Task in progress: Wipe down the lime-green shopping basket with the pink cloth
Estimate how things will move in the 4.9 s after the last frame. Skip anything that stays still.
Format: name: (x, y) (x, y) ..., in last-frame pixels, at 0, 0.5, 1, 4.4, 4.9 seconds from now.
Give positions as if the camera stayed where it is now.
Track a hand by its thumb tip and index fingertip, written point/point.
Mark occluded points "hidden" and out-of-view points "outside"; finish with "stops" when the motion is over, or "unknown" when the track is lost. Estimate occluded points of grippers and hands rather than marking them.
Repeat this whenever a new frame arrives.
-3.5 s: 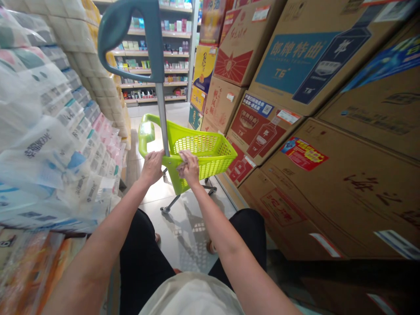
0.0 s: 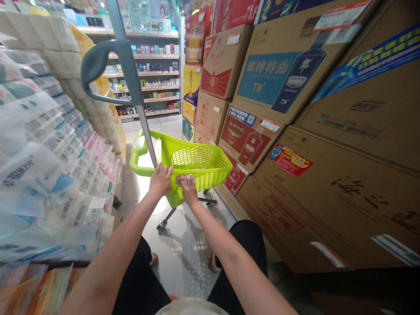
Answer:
lime-green shopping basket cart: (189, 166) (186, 169) (179, 171) stops
pink cloth: (182, 180) (193, 192) hidden hidden hidden
left hand: (168, 180)/(173, 168) (159, 181)/(166, 174) (164, 182)/(168, 176) (158, 186)/(166, 178) (162, 184)/(168, 177)
right hand: (180, 182)/(178, 178) (187, 183)/(189, 178) unknown

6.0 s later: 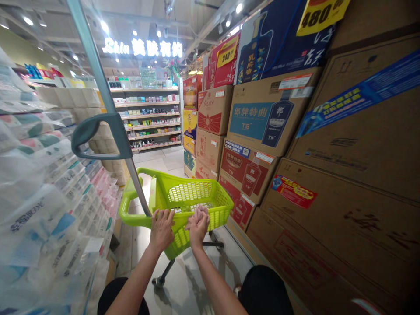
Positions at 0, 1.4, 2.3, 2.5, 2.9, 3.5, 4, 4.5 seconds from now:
lime-green shopping basket cart: (187, 203) (176, 201) (167, 201) (165, 200) (163, 202) stops
pink cloth: (200, 214) (171, 217) (187, 209) (189, 219) (190, 212) (196, 208) (200, 213) (202, 218)
left hand: (168, 226)/(175, 215) (159, 212)/(160, 212) (165, 212)/(168, 214) (172, 214)/(175, 210) (184, 221)/(186, 210) (174, 219)/(174, 223) (177, 223)/(177, 226) (155, 213)/(157, 205)
right hand: (196, 221)/(200, 215) (169, 221)/(168, 214) (187, 218)/(186, 206) (187, 225)/(189, 211) (194, 217)/(186, 205) (194, 210)/(185, 199) (197, 221)/(190, 217) (203, 228)/(195, 220)

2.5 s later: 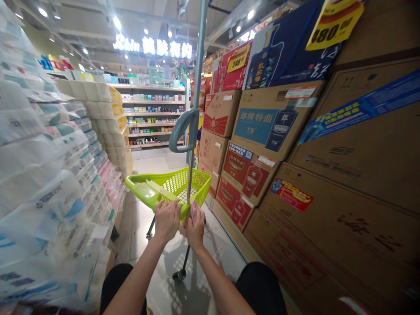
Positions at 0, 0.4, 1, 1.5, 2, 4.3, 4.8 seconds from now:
lime-green shopping basket cart: (173, 192) (172, 194) (170, 194) (171, 195) (172, 197) (183, 198) (187, 197)
pink cloth: (194, 213) (196, 205) (201, 202) (205, 206) (207, 211) (205, 208) (198, 207)
left hand: (179, 206)/(182, 203) (190, 212)/(193, 203) (181, 210)/(180, 214) (184, 213)/(183, 217) (163, 203)/(165, 197) (176, 208)/(176, 207) (185, 211)/(185, 206)
right hand: (192, 218)/(193, 205) (199, 210)/(192, 199) (199, 203)/(191, 193) (202, 214)/(196, 210) (207, 220)/(200, 212) (198, 215)/(197, 203) unknown

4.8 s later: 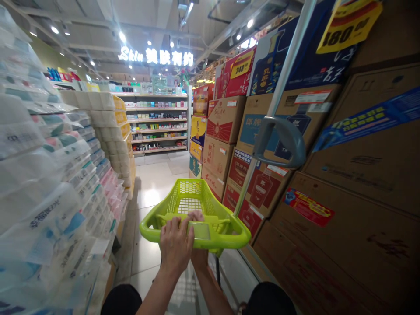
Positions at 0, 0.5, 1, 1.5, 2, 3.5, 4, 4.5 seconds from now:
lime-green shopping basket cart: (191, 210) (192, 209) (192, 210) (193, 209) (196, 212) (179, 228) (181, 227) (181, 221)
pink cloth: (203, 220) (195, 219) (196, 230) (208, 230) (216, 226) (225, 205) (227, 213) (228, 222)
left hand: (190, 227)/(189, 221) (190, 226)/(190, 221) (189, 226)/(189, 221) (173, 221)/(170, 228) (204, 239)/(197, 237) (215, 265)/(212, 269) (228, 274)/(216, 263) (229, 260)/(217, 252)

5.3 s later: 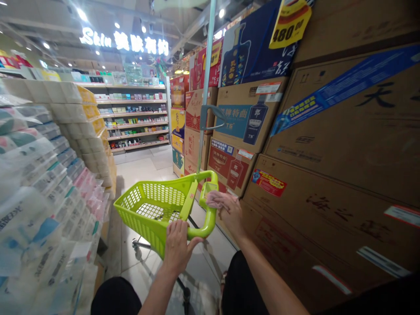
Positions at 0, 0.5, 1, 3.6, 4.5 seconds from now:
lime-green shopping basket cart: (159, 212) (155, 213) (155, 211) (140, 231) (141, 231)
pink cloth: (218, 200) (217, 191) (210, 190) hidden (207, 218)
left hand: (201, 237)/(191, 231) (198, 234)/(189, 231) (197, 234)/(190, 233) (189, 247)/(187, 236) (187, 238)/(183, 233)
right hand: (220, 206)/(212, 204) (219, 193)/(214, 189) (214, 196)/(208, 192) unknown

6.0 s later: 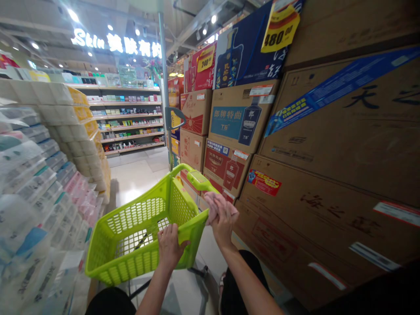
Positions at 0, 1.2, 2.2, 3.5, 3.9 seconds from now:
pink cloth: (217, 207) (206, 218) (208, 213) (198, 224) (193, 225)
left hand: (184, 238)/(179, 232) (184, 233)/(178, 227) (178, 233)/(176, 225) (172, 235)/(172, 226) (172, 235)/(173, 226)
right hand: (215, 210)/(213, 199) (208, 213)/(215, 205) (202, 213)/(212, 205) (189, 233)/(189, 220) (186, 229)/(182, 219)

